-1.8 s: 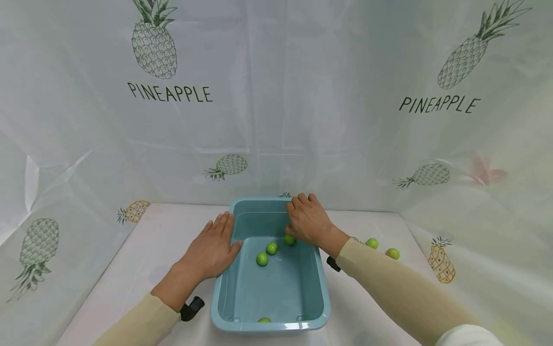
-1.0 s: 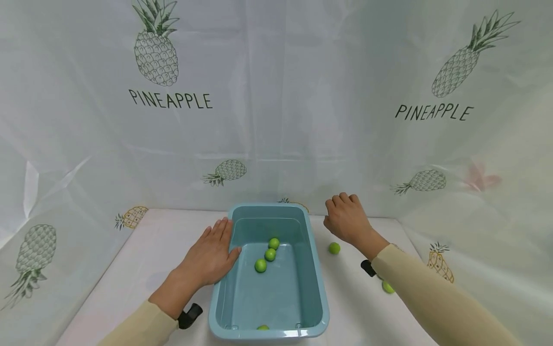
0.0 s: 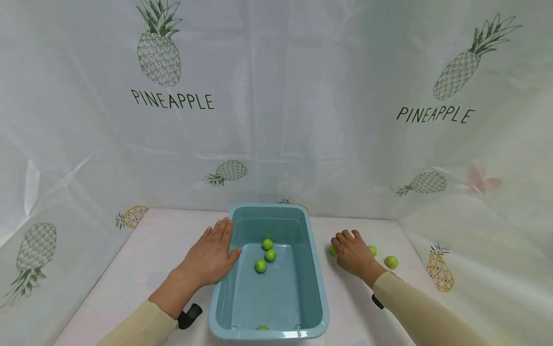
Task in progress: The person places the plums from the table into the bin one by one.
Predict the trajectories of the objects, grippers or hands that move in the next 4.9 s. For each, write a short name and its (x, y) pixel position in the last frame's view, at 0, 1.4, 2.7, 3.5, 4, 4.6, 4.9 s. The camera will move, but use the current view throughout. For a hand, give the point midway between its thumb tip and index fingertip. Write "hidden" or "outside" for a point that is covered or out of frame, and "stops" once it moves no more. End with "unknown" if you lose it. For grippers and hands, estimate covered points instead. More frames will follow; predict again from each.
green plum: (334, 250) (334, 231) (293, 218) (283, 230) (283, 229) (290, 254) (290, 254)
right hand: (342, 252) (344, 236) (300, 221) (289, 232) (291, 231) stops

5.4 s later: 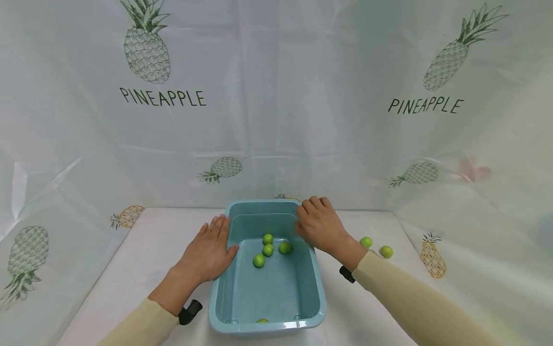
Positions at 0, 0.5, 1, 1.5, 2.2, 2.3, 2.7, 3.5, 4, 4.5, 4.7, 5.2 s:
green plum: hidden (385, 276) (385, 276) (385, 276) (387, 279) (387, 279) (385, 278) (356, 242) (332, 215) (294, 217) (284, 223) (277, 231)
right hand: (307, 221) (379, 234) (401, 270) (396, 280) (399, 283) (398, 283) (394, 279) (364, 245) (340, 217) (301, 219) (291, 226) (285, 233)

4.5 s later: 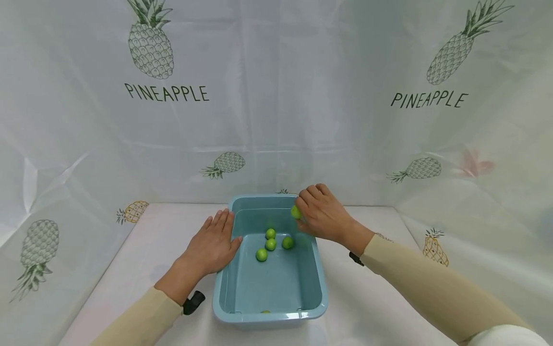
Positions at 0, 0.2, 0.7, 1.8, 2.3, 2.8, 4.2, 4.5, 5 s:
green plum: (296, 211) (287, 218) (280, 225) (275, 256) stops
green plum: (382, 260) (382, 260) (382, 260) (382, 260) (382, 260) (382, 260) (379, 259) (374, 254) (366, 247)
right hand: (304, 214) (294, 220) (287, 227) (287, 232) (317, 213) (367, 221) (389, 264) (385, 260) (375, 252)

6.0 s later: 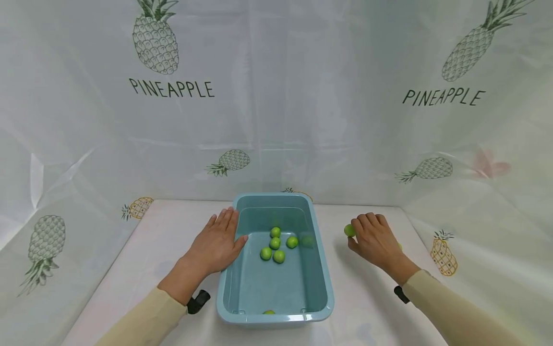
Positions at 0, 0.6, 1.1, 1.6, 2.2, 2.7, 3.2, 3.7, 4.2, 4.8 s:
green plum: (350, 230) (336, 207) (296, 216) (275, 242) (270, 251) (270, 273) stops
right hand: (359, 235) (344, 211) (302, 220) (281, 246) (275, 256) (275, 255) (288, 240) (302, 222) (332, 213) (379, 225)

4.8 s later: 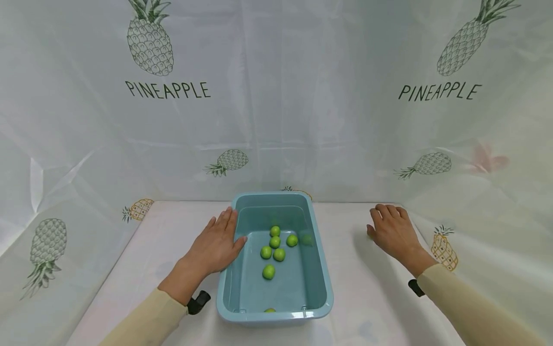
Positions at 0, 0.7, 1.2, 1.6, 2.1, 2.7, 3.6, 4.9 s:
yellowish green plum: (394, 244) (394, 244) (394, 245) (394, 244) (389, 235) (370, 225) (318, 204) (291, 237)
right hand: (377, 221) (401, 244) (399, 247) (403, 246) (399, 241) (378, 230) (325, 207) (295, 240)

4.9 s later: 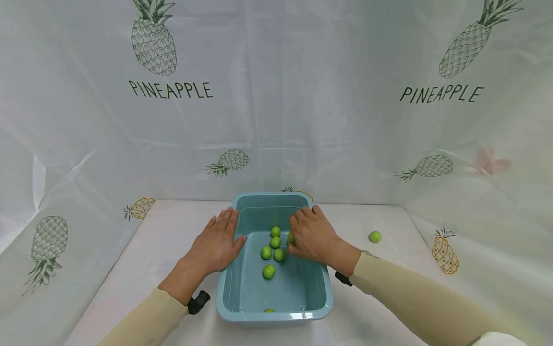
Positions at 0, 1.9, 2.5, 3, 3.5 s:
yellowish green plum: (292, 237) (290, 256) stops
right hand: (297, 241) (376, 220) (385, 236) stops

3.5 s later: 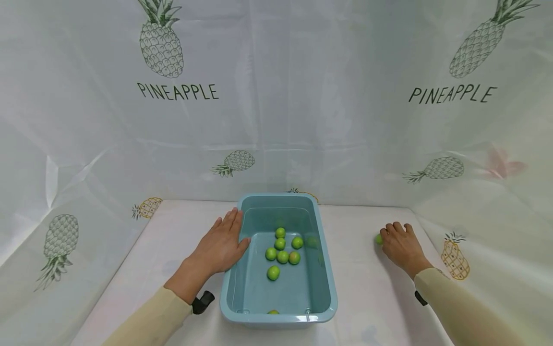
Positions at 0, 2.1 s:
green plum: (380, 239) (361, 219)
right hand: (391, 243) (370, 224)

